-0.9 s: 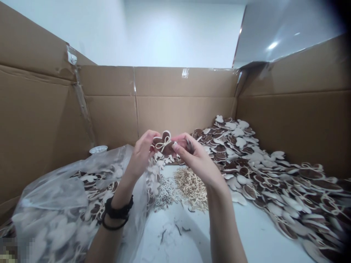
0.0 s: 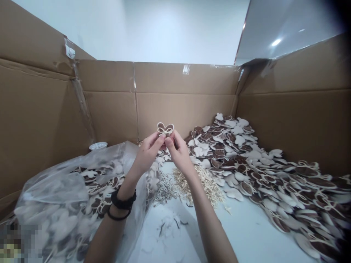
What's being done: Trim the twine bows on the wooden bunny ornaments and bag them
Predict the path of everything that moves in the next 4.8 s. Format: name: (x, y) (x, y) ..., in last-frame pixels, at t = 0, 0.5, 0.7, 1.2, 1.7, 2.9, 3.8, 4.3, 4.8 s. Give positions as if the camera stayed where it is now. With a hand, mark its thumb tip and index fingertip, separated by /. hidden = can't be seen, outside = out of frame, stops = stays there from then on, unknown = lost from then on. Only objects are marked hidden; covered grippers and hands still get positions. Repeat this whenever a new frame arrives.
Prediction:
brown bunny ornament with twine bow: (166, 132) (167, 132) (167, 134) (117, 121) (162, 129) hidden hidden hidden hidden
brown and white bunny ornament: hidden hidden hidden hidden hidden (219, 229) (178, 141) (178, 138) (169, 142)
small dark thread snips: hidden hidden (185, 148) (190, 157) hidden hidden hidden hidden (180, 146)
left hand: (165, 135)/(172, 137) (170, 135)/(169, 145) (167, 135)/(171, 144) (118, 123)/(128, 137) (162, 135)/(164, 142) (218, 232)/(215, 225) (176, 143)/(179, 139) (177, 147)/(178, 147) (167, 146)/(167, 151)
right hand: (165, 137)/(172, 145) (168, 135)/(169, 147) (171, 136)/(172, 151) (211, 127)/(210, 146) (166, 149)/(167, 150) unknown

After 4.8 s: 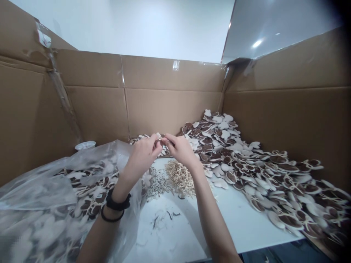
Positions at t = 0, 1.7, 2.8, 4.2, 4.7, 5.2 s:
brown and white bunny ornament: (160, 140) (162, 154) (162, 143) (157, 139) (159, 141) (162, 139)
left hand: (158, 143)/(158, 149) (151, 144)/(161, 169) (163, 130)/(176, 136) (150, 128)/(163, 128) (153, 132)/(168, 129) (155, 131)/(171, 128)
right hand: (163, 140)/(167, 147) (184, 144)/(180, 168) (188, 145)/(189, 140) (162, 144)/(159, 132) (164, 136)/(165, 125) (170, 132)/(168, 127)

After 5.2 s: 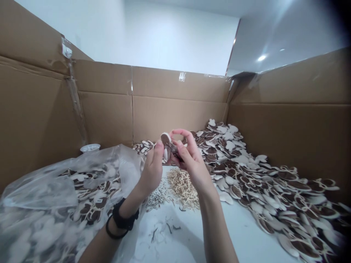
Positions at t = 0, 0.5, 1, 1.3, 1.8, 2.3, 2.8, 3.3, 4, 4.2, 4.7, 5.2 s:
brown and white bunny ornament: (167, 147) (164, 147) (162, 143) (189, 139) (193, 167) (186, 164) (186, 160) (179, 162) (174, 145) (164, 147) (157, 149) (159, 145)
small dark thread snips: (176, 152) (172, 150) (179, 145) (209, 142) (207, 147) (205, 153) (202, 159) (193, 160) (194, 149) (184, 152) (179, 159) (182, 155)
left hand: (161, 138)/(176, 136) (159, 139)/(172, 130) (150, 138)/(162, 122) (166, 149)/(181, 136) (189, 167)/(194, 154) (178, 164)/(180, 175) (184, 165)/(176, 170) (171, 157)/(173, 168) (168, 173)/(166, 171) (168, 150)/(174, 154) (162, 148)/(163, 162) (167, 146)/(160, 166)
right hand: (176, 141)/(173, 135) (170, 144)/(172, 136) (166, 144)/(166, 145) (196, 133)/(192, 139) (197, 159)/(194, 159) (190, 161)/(189, 164) (190, 159)/(186, 159) (176, 155)/(180, 166) (177, 145)/(183, 147) (168, 146)/(179, 154) (163, 155)/(177, 157) (170, 145)/(170, 158)

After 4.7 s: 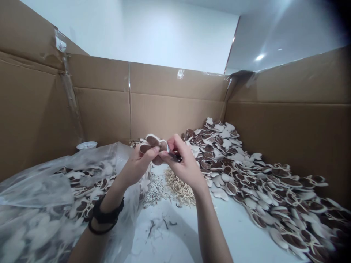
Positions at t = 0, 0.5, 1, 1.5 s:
brown and white bunny ornament: (154, 146) (156, 142) (134, 141) (155, 140)
small dark thread snips: (176, 156) (179, 152) (175, 166) hidden
left hand: (159, 146)/(159, 159) (164, 143)/(157, 163) (132, 132)/(137, 155) (157, 135)/(157, 146)
right hand: (160, 152)/(174, 154) (167, 142)/(166, 155) (186, 134)/(187, 150) (160, 151)/(163, 149)

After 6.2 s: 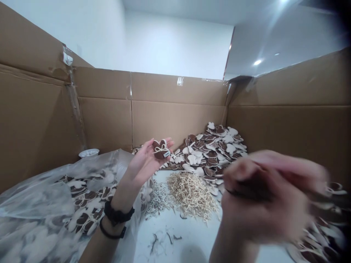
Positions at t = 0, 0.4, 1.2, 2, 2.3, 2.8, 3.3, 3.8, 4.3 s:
brown bunny ornament with twine bow: (161, 150) (157, 149) (156, 151) (161, 143) (163, 142) (161, 141) (168, 148) (161, 143) (165, 161)
small dark thread snips: hidden (181, 155) (171, 159) (176, 153) (175, 155) (181, 157) (190, 161) (193, 171) (198, 185)
left hand: (155, 140)/(169, 139) (151, 140)/(164, 138) (152, 138)/(163, 136) (162, 145)/(166, 150) (162, 146)/(166, 153) (162, 145)/(162, 157) (163, 147)/(158, 164) (160, 149)/(159, 165) (156, 160)/(146, 185)

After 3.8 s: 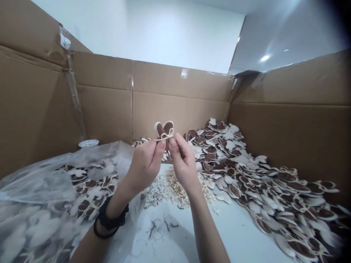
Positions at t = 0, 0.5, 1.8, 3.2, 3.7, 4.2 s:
brown bunny ornament with twine bow: (165, 134) (170, 152) (158, 133) hidden hidden hidden
small dark thread snips: (198, 163) (203, 177) (172, 151) (252, 165) (244, 162) (235, 159)
left hand: (164, 141)/(162, 156) (161, 150)/(150, 175) (155, 134)/(156, 149) unknown
right hand: (169, 141)/(174, 155) (175, 164)/(179, 185) (162, 151)/(166, 159) (255, 161)/(255, 167) unknown

